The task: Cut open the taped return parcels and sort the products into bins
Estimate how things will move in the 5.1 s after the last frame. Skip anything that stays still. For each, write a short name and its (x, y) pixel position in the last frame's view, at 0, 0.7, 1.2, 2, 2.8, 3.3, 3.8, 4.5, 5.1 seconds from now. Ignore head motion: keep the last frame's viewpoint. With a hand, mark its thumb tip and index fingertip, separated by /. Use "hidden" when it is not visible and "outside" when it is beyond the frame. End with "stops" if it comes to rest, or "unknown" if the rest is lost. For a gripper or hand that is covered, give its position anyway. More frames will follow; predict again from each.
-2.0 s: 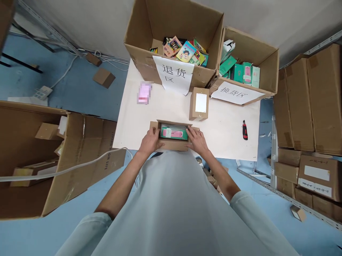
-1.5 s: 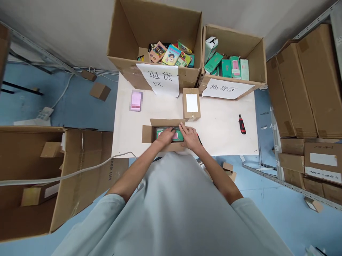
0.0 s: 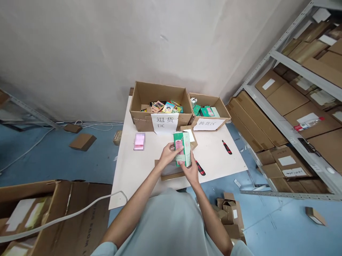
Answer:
green product box: (182, 149) (197, 161) (234, 147) (256, 141) (262, 142) (249, 142) (257, 141) stops
pink bottle: hidden hidden hidden hidden hidden (207, 132) (214, 138) (221, 140) (222, 139)
left hand: (184, 147)/(178, 144) (188, 142)/(184, 137) (203, 137)/(203, 133) (217, 136)/(216, 139) (213, 150)/(209, 145) (205, 124)/(197, 122) (214, 126)/(204, 127) (219, 123)/(214, 127) (223, 127)/(215, 125)

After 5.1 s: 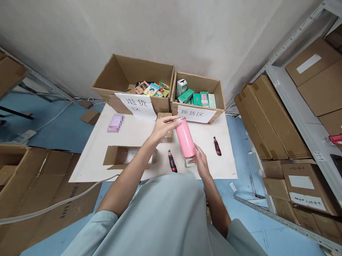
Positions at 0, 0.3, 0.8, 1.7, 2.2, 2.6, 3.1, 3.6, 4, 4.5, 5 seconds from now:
green product box: (190, 161) (190, 161) (190, 161) (190, 161) (190, 161) (190, 161) (190, 161) (190, 161) (188, 148) (190, 152) (184, 148)
pink bottle: (185, 138) (184, 139) (185, 143) (184, 141) (182, 144) (184, 142) (185, 142) (179, 148) (171, 143) (177, 139) (180, 138)
left hand: (183, 121)/(180, 118) (184, 123)/(179, 121) (180, 120)/(178, 128) (180, 124)/(176, 122) (182, 127)/(178, 126) (179, 119)/(181, 121) (181, 120)/(182, 123) (176, 131)/(178, 129) (171, 134)/(167, 130) (172, 128)/(169, 126) (182, 135)/(178, 130)
right hand: (195, 150)/(190, 144) (182, 157)/(193, 143) (189, 157)/(189, 152) (195, 154)/(191, 150) (183, 160)/(189, 150) (195, 154)/(188, 157) (193, 154)/(185, 157) (183, 161)/(183, 157) (187, 160)/(193, 156) (193, 165)/(195, 157) (185, 163)/(191, 153)

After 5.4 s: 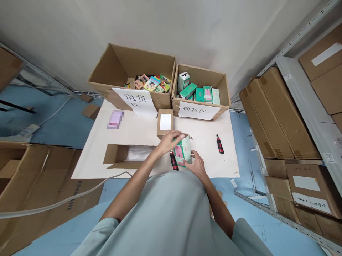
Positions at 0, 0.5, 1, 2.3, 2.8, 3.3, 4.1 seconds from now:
open brown shipping box: (130, 156) (130, 156) (130, 156) (130, 156) (130, 156) (130, 156) (134, 161)
green product box: (183, 151) (180, 154) (179, 155) (183, 149) (194, 83) (202, 88) (202, 88)
left hand: (184, 136)/(184, 135) (175, 132)/(178, 134) (174, 132)/(171, 127) (181, 156)/(178, 145) (188, 97)/(185, 92) (129, 137)/(130, 134) (116, 152)/(126, 151)
right hand: (184, 161)/(188, 151) (184, 162)/(181, 156) (184, 163)/(180, 157) (186, 155)/(185, 147) (197, 98)/(200, 94) (168, 150)/(170, 149) (159, 168)/(161, 164)

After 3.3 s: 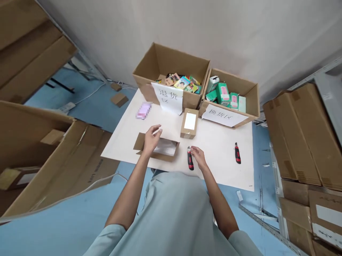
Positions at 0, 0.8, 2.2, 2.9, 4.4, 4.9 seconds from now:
left hand: (161, 129)/(161, 126) (147, 141)/(153, 141) (220, 227)/(217, 223) (213, 191)/(211, 191) (254, 194)/(247, 190) (258, 200)/(253, 198)
right hand: (190, 148)/(190, 147) (182, 163)/(182, 159) outside (217, 234)/(212, 227) (259, 219)/(251, 214) (261, 218)/(254, 212)

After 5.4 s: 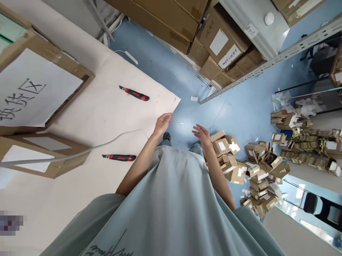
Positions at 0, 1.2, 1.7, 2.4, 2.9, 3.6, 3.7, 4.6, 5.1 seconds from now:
taped parcel with white labels: (40, 156) (40, 156) (40, 156) (40, 156) (51, 174) (88, 197) (90, 196) (82, 195) (86, 189)
left hand: (173, 115)/(173, 115) (148, 149)/(148, 149) (114, 185)/(118, 180) (16, 237)/(31, 219) (7, 223)/(3, 217) (77, 229)/(63, 225) (72, 230)/(62, 226) (71, 231)/(71, 221) (75, 225)/(68, 216)
right hand: (197, 126)/(195, 125) (185, 130)/(183, 130) (151, 139)/(153, 138) (55, 166)/(79, 160) (58, 168)/(62, 160) (89, 206)/(93, 188) (92, 201)/(98, 182) (94, 192)/(97, 183) (90, 183)/(92, 169)

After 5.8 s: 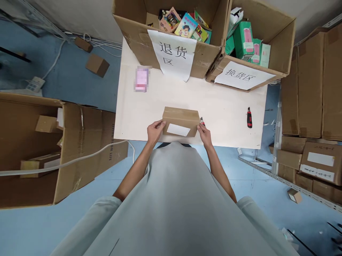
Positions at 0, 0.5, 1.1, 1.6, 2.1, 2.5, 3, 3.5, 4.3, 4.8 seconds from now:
taped parcel with white labels: (181, 122) (181, 121) (194, 118) (179, 117) (174, 115) (182, 118) (180, 118) (174, 119) stops
red and black utility knife: (203, 123) (203, 123) (203, 123) (203, 123) (203, 123) (203, 123) (203, 123) (203, 126) (174, 119) (164, 119)
left hand: (164, 122)/(165, 119) (166, 126)/(164, 122) (189, 130)/(190, 125) (167, 122)/(164, 123) (160, 122)/(159, 125) (172, 121)/(170, 124) (167, 121)/(162, 119) (159, 122)/(157, 118) (160, 122)/(162, 115) (162, 122)/(163, 116)
right hand: (197, 126)/(195, 123) (195, 123)/(196, 122) (208, 123)/(205, 129) (191, 126)/(193, 124) (186, 128)/(185, 122) (197, 128)/(196, 123) (196, 124)/(194, 118) (200, 128)/(203, 123) (173, 120)/(176, 118) (165, 120)/(169, 119)

